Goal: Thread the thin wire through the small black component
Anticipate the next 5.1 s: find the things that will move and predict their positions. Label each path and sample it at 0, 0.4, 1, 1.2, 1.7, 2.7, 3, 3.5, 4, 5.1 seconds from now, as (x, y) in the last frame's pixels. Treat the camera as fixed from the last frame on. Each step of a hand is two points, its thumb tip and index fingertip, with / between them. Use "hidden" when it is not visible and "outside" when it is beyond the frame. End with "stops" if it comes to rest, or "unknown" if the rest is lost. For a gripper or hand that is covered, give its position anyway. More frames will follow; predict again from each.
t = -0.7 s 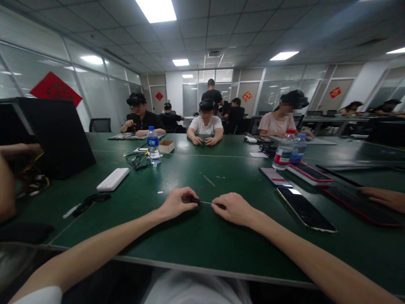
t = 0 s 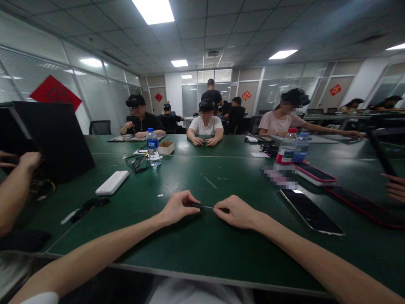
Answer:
right hand: (214, 210)/(216, 217) (214, 212)/(218, 218) (213, 212)/(217, 221) (213, 211)/(215, 220) (209, 216)/(213, 225) (214, 209)/(216, 214) (215, 208)/(215, 210) (215, 207)/(213, 204) (214, 207)/(212, 207) (213, 209)/(212, 209)

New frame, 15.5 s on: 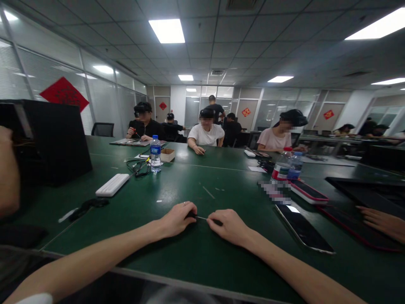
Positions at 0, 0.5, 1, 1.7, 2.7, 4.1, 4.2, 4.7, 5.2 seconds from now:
left hand: (194, 219)/(195, 215) (194, 219)/(194, 215) (195, 220)/(196, 216) (196, 223)/(196, 217) (195, 221)/(197, 219) (195, 219)/(196, 216) (195, 219)/(197, 215) (192, 214)/(192, 210) (191, 209)/(193, 207)

